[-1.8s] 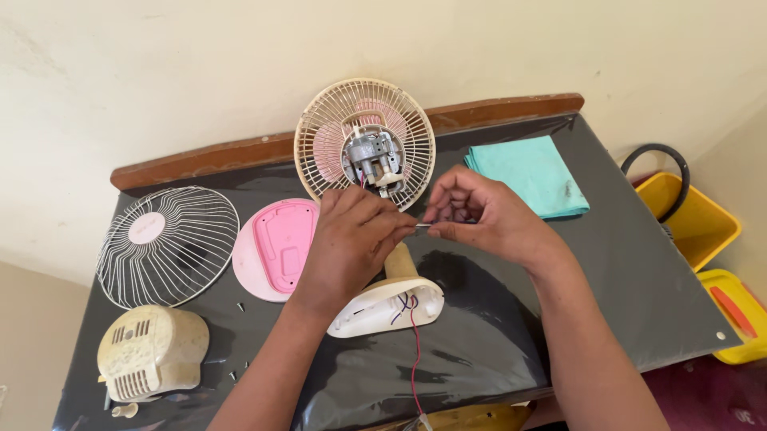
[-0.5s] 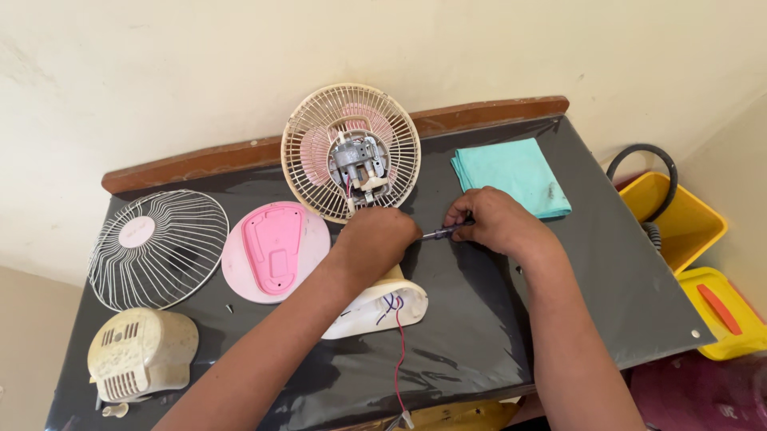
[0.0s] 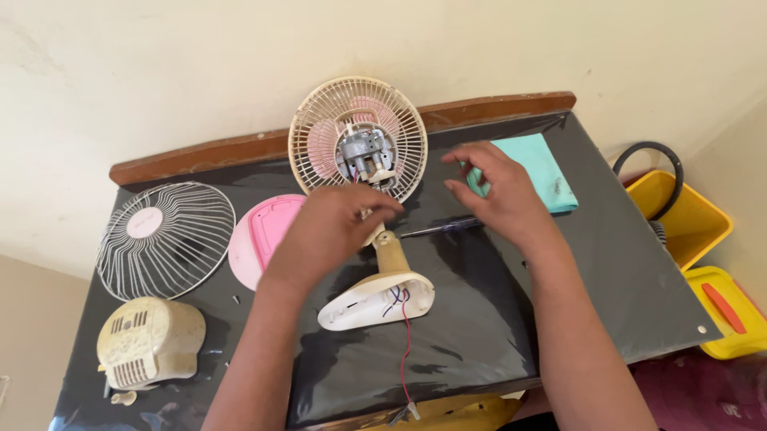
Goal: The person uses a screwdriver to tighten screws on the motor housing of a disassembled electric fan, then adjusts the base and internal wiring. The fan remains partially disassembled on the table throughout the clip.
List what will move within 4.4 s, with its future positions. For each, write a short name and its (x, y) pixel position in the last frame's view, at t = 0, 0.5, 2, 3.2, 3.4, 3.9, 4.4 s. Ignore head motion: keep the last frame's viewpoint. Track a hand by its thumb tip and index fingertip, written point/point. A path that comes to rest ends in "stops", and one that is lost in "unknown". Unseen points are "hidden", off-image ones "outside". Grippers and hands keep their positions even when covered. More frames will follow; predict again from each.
partly disassembled cream table fan: (364, 158) (364, 158) (360, 158) (362, 164) (354, 162) (343, 154) (347, 161)
white plastic cam wheel with metal link: (382, 176) (382, 176) (382, 176) (380, 183) (377, 180) (355, 174) (363, 178)
left hand: (389, 219)/(396, 207) (365, 198)/(342, 132) (361, 187)/(346, 129) (334, 172)/(347, 148) (323, 170)/(331, 148) (303, 162)/(303, 140) (311, 165)/(299, 139)
right hand: (447, 187)/(446, 157) (390, 192)/(385, 127) (383, 177)/(377, 124) (385, 186)/(391, 171) (382, 185)/(395, 168) (368, 223)/(375, 214) (376, 221)/(370, 217)

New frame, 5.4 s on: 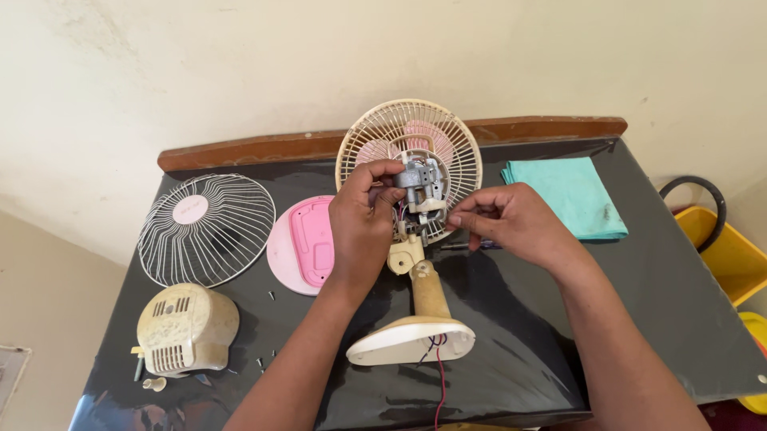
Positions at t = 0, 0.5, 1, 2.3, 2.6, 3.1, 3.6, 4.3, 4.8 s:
partly disassembled cream table fan: (415, 187) (404, 188) (403, 189) (405, 197) (402, 197) (408, 195) stops
white plastic cam wheel with metal link: (429, 207) (426, 189) (425, 182) (427, 189) stops
left hand: (396, 191)/(401, 170) (398, 179)/(394, 158) (395, 178)/(392, 152) (399, 253)/(378, 230) (418, 253)/(392, 233) (404, 252)/(402, 241) (392, 244)/(397, 240) (383, 240)/(392, 241) (385, 240)/(392, 240)
right hand: (455, 219)/(448, 221) (443, 219)/(437, 202) (434, 216)/(429, 205) (446, 219)/(447, 213) (437, 234)/(433, 225) (438, 231)/(435, 224) (447, 227)/(450, 200) (441, 231)/(446, 194) (440, 230)/(449, 196)

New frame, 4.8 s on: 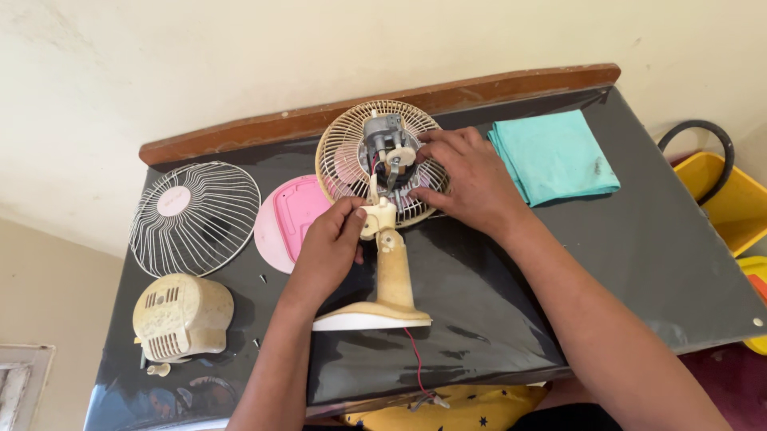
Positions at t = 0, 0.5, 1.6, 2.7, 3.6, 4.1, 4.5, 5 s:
white plastic cam wheel with metal link: (401, 157) (406, 160) (414, 181) (425, 209) (429, 184) (422, 180) (423, 178) (420, 171)
left hand: (362, 213)/(371, 212) (378, 213)/(374, 208) (369, 223)/(373, 215) (372, 227)/(370, 224) (384, 226)/(381, 219) (385, 223)/(378, 224) (385, 221)/(378, 224) (386, 214)/(380, 222)
right hand: (417, 198)/(422, 162) (417, 175)/(417, 151) (422, 193)/(430, 184) (436, 229)/(428, 201) (433, 204)/(412, 172) (429, 198)/(411, 167) (429, 195)/(416, 170) (426, 183)/(416, 163)

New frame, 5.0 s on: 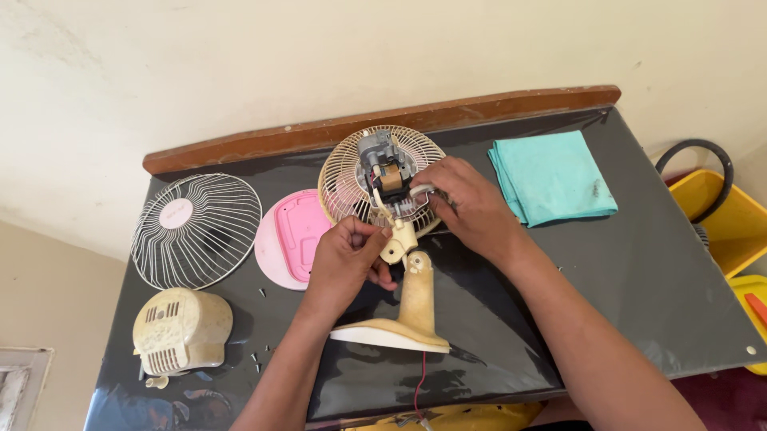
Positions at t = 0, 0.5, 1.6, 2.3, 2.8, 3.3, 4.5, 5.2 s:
white plastic cam wheel with metal link: (422, 190) (421, 185) (421, 180) (414, 179) (406, 172) (401, 167) (406, 176) (403, 178)
left hand: (387, 233)/(381, 239) (392, 224)/(383, 235) (406, 260)/(397, 215) (401, 255)/(388, 214) (403, 247)/(387, 202) (400, 242)/(383, 200) (404, 248)/(387, 210) (406, 254)/(391, 211)
right hand: (427, 202)/(418, 183) (425, 195)/(417, 176) (427, 186)/(432, 169) (428, 185)/(425, 166) (422, 179)/(415, 161) (418, 173)/(408, 158) (422, 183)/(417, 170) (420, 183)/(411, 171)

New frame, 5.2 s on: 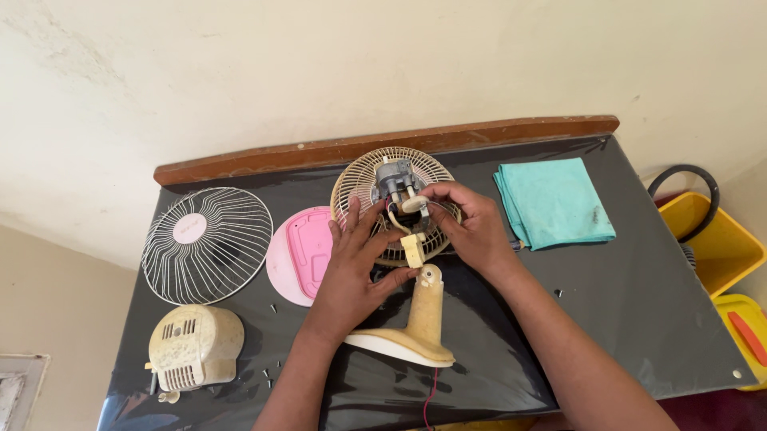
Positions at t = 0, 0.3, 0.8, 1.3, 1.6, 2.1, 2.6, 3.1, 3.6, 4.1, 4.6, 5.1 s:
white plastic cam wheel with metal link: (415, 204) (412, 204) (411, 198) (410, 197) (407, 194) (407, 193) (408, 192) (408, 188) (408, 188) (408, 188) (408, 188) (406, 222)
left hand: (415, 275)/(402, 233) (417, 274)/(402, 233) (413, 265)/(399, 227) (412, 266)/(398, 229) (410, 265)/(394, 227) (409, 265)/(394, 227) (409, 266)/(394, 228) (402, 256)/(381, 219) (358, 244)/(355, 220) (364, 240)/(339, 209) (384, 236)/(342, 201) (382, 237)/(330, 195)
right hand: (429, 207)/(421, 196) (428, 208)/(421, 193) (426, 204)/(420, 191) (424, 203)/(419, 187) (423, 201)/(419, 185) (424, 205)/(421, 184) (428, 206)/(422, 180) (442, 209)/(430, 185) (443, 209)/(434, 195) (458, 206)/(471, 179) (451, 204)/(463, 183) (453, 205)/(473, 156)

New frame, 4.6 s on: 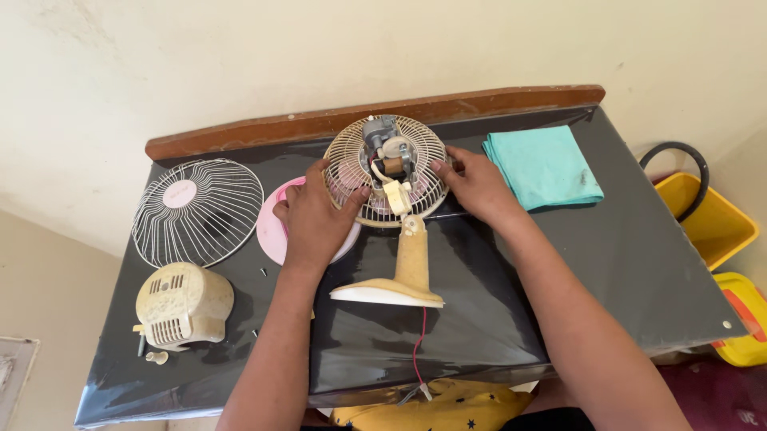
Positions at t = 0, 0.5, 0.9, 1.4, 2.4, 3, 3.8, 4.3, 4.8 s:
partly disassembled cream table fan: (387, 165) (382, 152) (387, 145) (391, 145) (400, 153) stops
white plastic cam wheel with metal link: (394, 146) (389, 179) (407, 207) (408, 190) (405, 171) (405, 170) (415, 171) stops
left hand: (368, 195)/(325, 162) (365, 193)/(313, 151) (365, 192)/(306, 150) (365, 187)/(314, 142) (366, 195)/(341, 149) (374, 191)/(363, 164) (399, 207)/(403, 171) (398, 207)/(410, 171) (396, 207)/(409, 169)
right hand: (433, 164)/(445, 146) (434, 160)/(452, 113) (445, 159)/(471, 102) (445, 156)/(465, 102) (447, 163)/(462, 132) (443, 162)/(454, 130) (425, 180)/(427, 165) (426, 173)/(429, 160) (427, 174)/(430, 161)

